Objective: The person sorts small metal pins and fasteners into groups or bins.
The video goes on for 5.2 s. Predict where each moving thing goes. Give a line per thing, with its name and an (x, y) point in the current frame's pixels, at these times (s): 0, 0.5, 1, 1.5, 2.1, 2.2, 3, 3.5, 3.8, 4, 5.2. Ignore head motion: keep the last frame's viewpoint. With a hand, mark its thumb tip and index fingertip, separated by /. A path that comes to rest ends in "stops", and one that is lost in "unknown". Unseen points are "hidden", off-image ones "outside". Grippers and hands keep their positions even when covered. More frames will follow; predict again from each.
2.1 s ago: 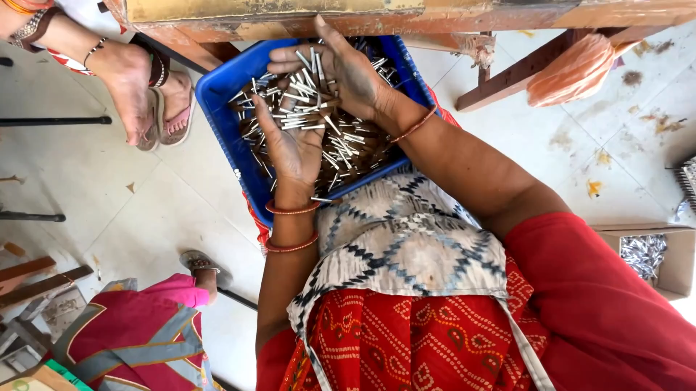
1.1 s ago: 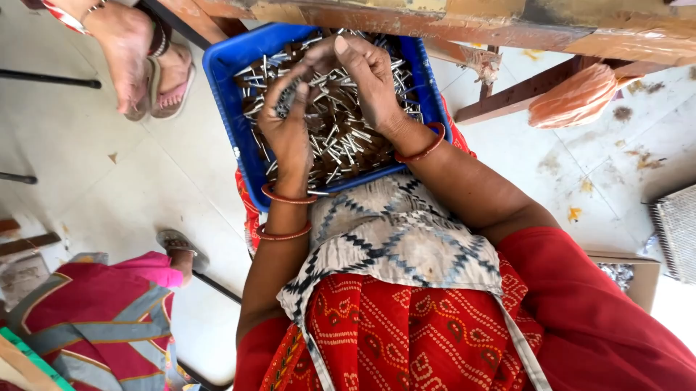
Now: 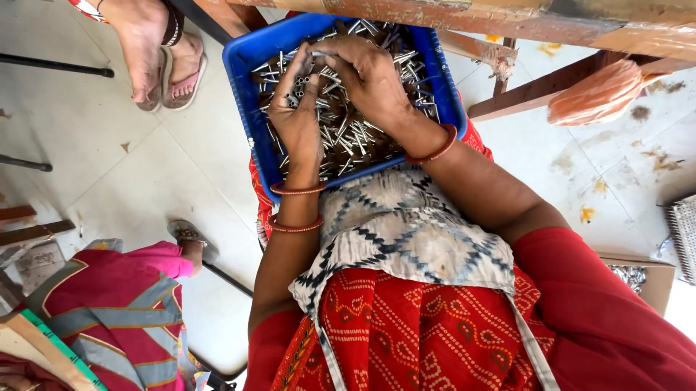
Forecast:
handful of metal pins with brown bristles: (299, 89) (307, 97) (312, 103) (347, 97) (354, 97) (362, 100) (329, 93) hidden hidden hidden hidden
left hand: (320, 77)/(301, 46) (315, 98)/(267, 39) (322, 82)/(275, 42) (352, 93)/(348, 75) (369, 93)/(364, 71) (376, 95)/(368, 80) (345, 86)/(331, 62) (302, 80)/(315, 54) (254, 104)/(278, 51) (219, 61)/(180, 64) outside
right hand: (330, 61)/(317, 45) (347, 99)/(326, 69) (332, 121)/(316, 92) (339, 78)/(342, 78) (356, 62)/(354, 64) (359, 59)/(356, 64) (327, 71)/(330, 13) (216, 220)/(144, 170) (270, 221)/(252, 194) (216, 253)/(163, 260) (344, 140)/(343, 129)

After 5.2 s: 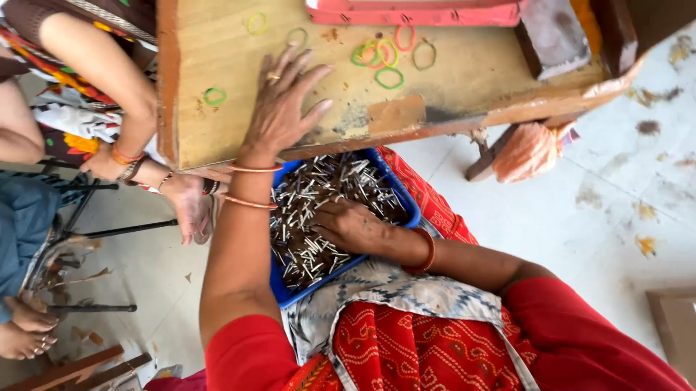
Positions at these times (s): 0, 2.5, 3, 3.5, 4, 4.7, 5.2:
right hand: (319, 232)/(317, 223) (312, 168)/(308, 161) (304, 195)/(298, 172) (330, 161)/(320, 159) (323, 166)/(322, 157) (332, 167)/(330, 160) (342, 174)/(339, 163)

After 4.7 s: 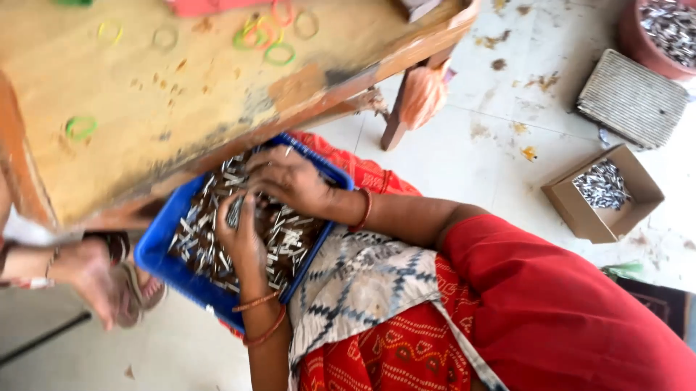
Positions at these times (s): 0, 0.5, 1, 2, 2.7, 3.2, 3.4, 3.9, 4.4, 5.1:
left hand: (248, 200)/(244, 194) (256, 202)/(255, 198) (242, 204)/(245, 195) (234, 205)/(233, 193) (239, 200)/(239, 187) (228, 197)/(236, 164) (243, 179)/(250, 148) (229, 172)/(243, 143) (219, 202)/(230, 170) (195, 238)/(189, 201)
right hand: (256, 190)/(251, 184) (269, 193)/(262, 184) (254, 180)/(250, 176) (247, 196)/(243, 187) (230, 222)/(215, 202) (239, 222)/(223, 216) (232, 177)/(224, 170) (234, 202)/(216, 197) (214, 204)/(196, 195) (205, 243)/(183, 220)

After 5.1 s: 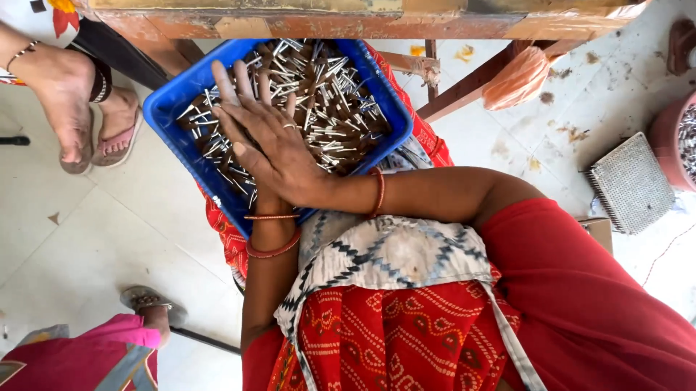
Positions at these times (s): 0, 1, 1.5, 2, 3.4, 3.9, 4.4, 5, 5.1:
left hand: (224, 111)/(232, 68) (232, 97)/(241, 59) (255, 95)/(278, 66) (232, 109)/(238, 72) (245, 108)/(257, 72) (244, 94)/(260, 60) (239, 106)/(254, 69) (229, 113)/(243, 78) (244, 109)/(268, 82)
right hand: (239, 120)/(226, 82) (248, 119)/(228, 86) (249, 82)/(235, 54) (246, 116)/(224, 83) (251, 87)/(236, 59) (240, 95)/(236, 63) (244, 88)/(230, 57) (246, 109)/(227, 76) (248, 92)/(227, 63)

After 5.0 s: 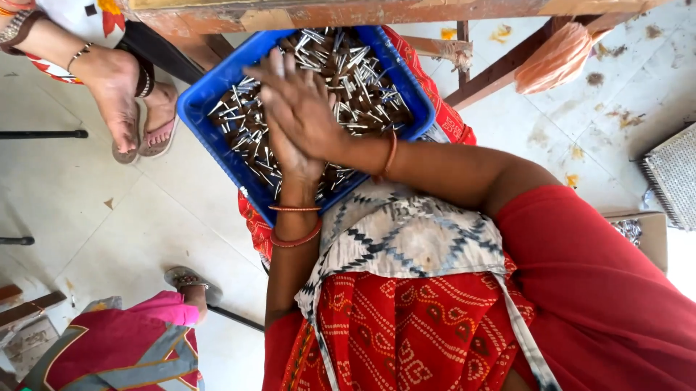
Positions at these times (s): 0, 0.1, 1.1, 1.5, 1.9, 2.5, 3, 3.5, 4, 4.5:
bundle of silver ferrules with brown bristles: hidden hidden hidden (310, 99) (293, 112) (285, 118) (291, 117) (281, 126) (275, 132) (276, 131)
left hand: (253, 107)/(268, 73) (267, 103)/(291, 75) (272, 98)/(287, 69) (270, 93)/(300, 77) (314, 103)/(305, 91) (302, 109)/(293, 92) (297, 119)/(297, 93) (297, 117)/(290, 100) (290, 114)/(289, 96) (287, 108)/(293, 92)
right hand: (268, 103)/(251, 71) (270, 86)/(251, 58) (272, 56)/(262, 48) (342, 17)/(287, 49) (346, 45)/(281, 56) (311, 117)/(288, 87) (290, 137)/(278, 123) (295, 104)/(287, 91) (296, 111)/(297, 98) (303, 100)/(299, 90)

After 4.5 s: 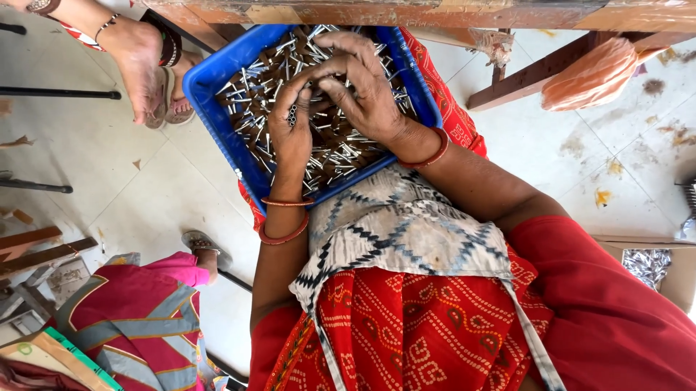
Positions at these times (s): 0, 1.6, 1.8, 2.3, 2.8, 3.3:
bundle of silver ferrules with brown bristles: (295, 111) (327, 53) hidden hidden hidden hidden
left hand: (307, 88)/(315, 71) (337, 46)/(323, 19) (344, 48)/(327, 21) (353, 52)/(338, 23) (348, 72)/(338, 48) (297, 93)/(230, 98)
right hand: (324, 80)/(322, 70) (304, 83)/(296, 86) (300, 108)/(298, 100) (349, 43)/(341, 49) (355, 57)/(344, 60) (333, 75)/(336, 52)

